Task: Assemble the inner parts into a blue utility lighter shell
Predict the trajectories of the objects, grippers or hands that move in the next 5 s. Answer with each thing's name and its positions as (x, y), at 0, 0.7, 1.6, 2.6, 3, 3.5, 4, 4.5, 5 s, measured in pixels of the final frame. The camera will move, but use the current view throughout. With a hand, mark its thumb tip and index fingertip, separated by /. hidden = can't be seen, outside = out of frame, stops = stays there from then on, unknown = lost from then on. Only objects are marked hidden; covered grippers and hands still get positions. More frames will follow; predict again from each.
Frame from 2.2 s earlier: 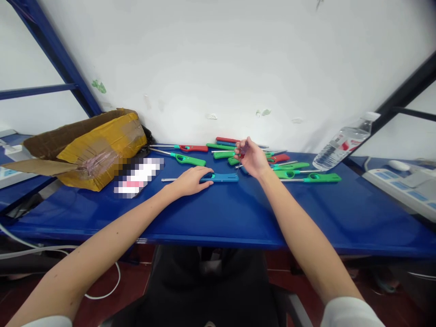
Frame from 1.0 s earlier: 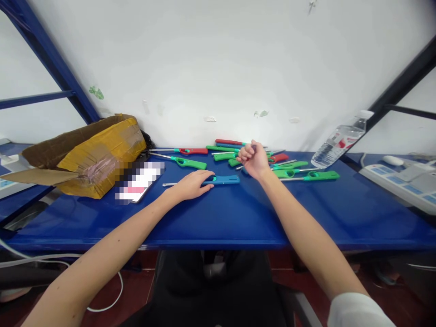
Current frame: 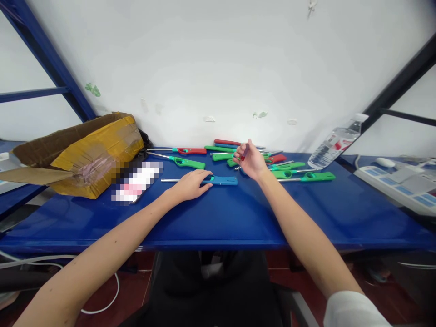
small screwdriver with translucent purple handle: (243, 158) (246, 157) (243, 158) (250, 154) (242, 161) (238, 169) (236, 171) (233, 165) (234, 162)
right hand: (247, 136)/(246, 149) (257, 133)/(248, 146) (250, 132)/(245, 149) (261, 128)/(251, 145) (231, 164)/(237, 165) (234, 176)/(236, 177) (234, 173)/(234, 177) (231, 168)/(230, 169) (230, 163)/(231, 166)

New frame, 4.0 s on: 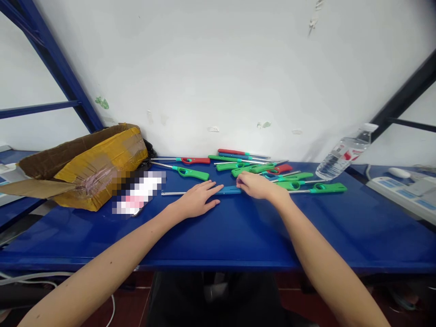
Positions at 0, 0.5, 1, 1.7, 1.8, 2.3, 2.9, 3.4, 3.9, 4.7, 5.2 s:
blue utility lighter body with metal nozzle: (223, 191) (223, 191) (219, 192) (216, 192) (215, 192) (214, 192) (207, 193) (207, 192) stops
small screwdriver with translucent purple handle: (240, 182) (236, 175) (238, 173) (245, 180) (247, 183) (242, 184) (249, 189) stops
left hand: (219, 202)/(224, 186) (212, 196)/(223, 187) (214, 198)/(218, 185) (211, 197)/(212, 188) (210, 199)/(211, 187) (199, 201)/(202, 192) (205, 196)/(208, 192) (201, 195)/(202, 193) (203, 196)/(204, 194) (211, 201)/(210, 187) (211, 202)/(209, 186)
right hand: (239, 184)/(239, 188) (236, 179)/(235, 179) (234, 173)/(235, 176) (245, 180)/(243, 183) (247, 189)/(243, 187) (248, 190)/(243, 186) (211, 195)/(208, 187) (211, 195)/(210, 193) (216, 197)/(214, 196) stops

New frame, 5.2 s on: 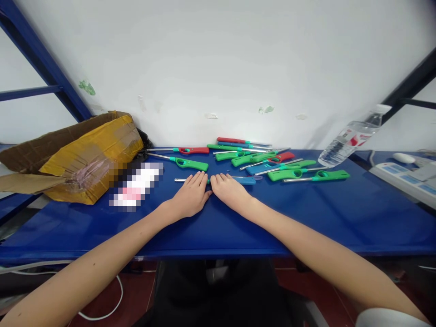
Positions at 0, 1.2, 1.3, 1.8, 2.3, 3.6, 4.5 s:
left hand: (210, 192)/(208, 177) (210, 192)/(207, 177) (210, 192)/(207, 177) (210, 192)/(207, 177) (210, 192)/(206, 176) (210, 191)/(205, 177) (204, 185)/(204, 182)
right hand: (216, 184)/(215, 184) (227, 182)/(221, 177) (227, 182)/(222, 177) (226, 183)/(223, 181) (224, 183)/(220, 180) (218, 183)/(217, 179) (222, 177)/(218, 166)

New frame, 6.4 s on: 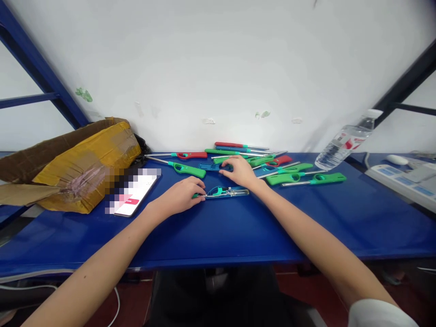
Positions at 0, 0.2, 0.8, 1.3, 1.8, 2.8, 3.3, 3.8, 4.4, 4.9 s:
clear lighter fuel tank with tube: (238, 192) (238, 192) (240, 191) (239, 189) (237, 187) (236, 186) stops
right hand: (220, 171)/(221, 168) (218, 170)/(218, 166) (237, 198)/(233, 187) (238, 194)/(234, 187) (238, 187)/(235, 189) (238, 186)/(236, 187) (236, 184)/(234, 182) stops

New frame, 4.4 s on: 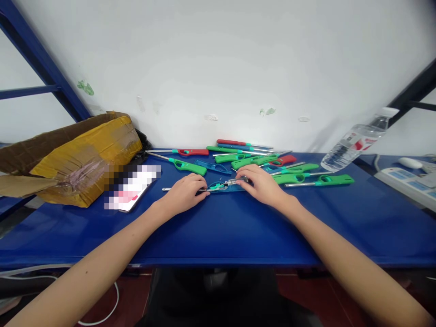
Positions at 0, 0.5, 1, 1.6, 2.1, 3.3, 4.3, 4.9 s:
clear lighter fuel tank with tube: (237, 182) (236, 182) (237, 190) (237, 195) stops
right hand: (237, 182)/(235, 181) (237, 183)/(235, 181) (236, 192)/(237, 190) (237, 197)/(238, 196) (226, 181)/(224, 182) (225, 190)/(222, 193) (217, 181)/(217, 183) (230, 189)/(228, 189)

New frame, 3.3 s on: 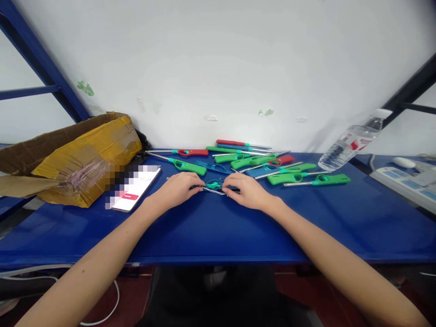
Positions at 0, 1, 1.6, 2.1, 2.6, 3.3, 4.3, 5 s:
teal trigger with piezo igniter: (215, 185) (214, 179) (224, 185) (225, 191) (228, 185) (230, 186) (235, 191) (235, 190)
left hand: (202, 188)/(206, 188) (207, 189)/(212, 189) (207, 189)/(213, 190) (207, 192)/(213, 192) (206, 188)/(211, 189) (207, 192)/(212, 192) (208, 195)/(211, 188) (210, 186)/(209, 179)
right hand: (225, 190)/(222, 192) (217, 181)/(217, 183) (229, 189)/(228, 189) (230, 194)/(228, 194) (233, 187)/(232, 188) (235, 188)/(234, 188) (243, 190)/(237, 190) (223, 172)/(221, 168)

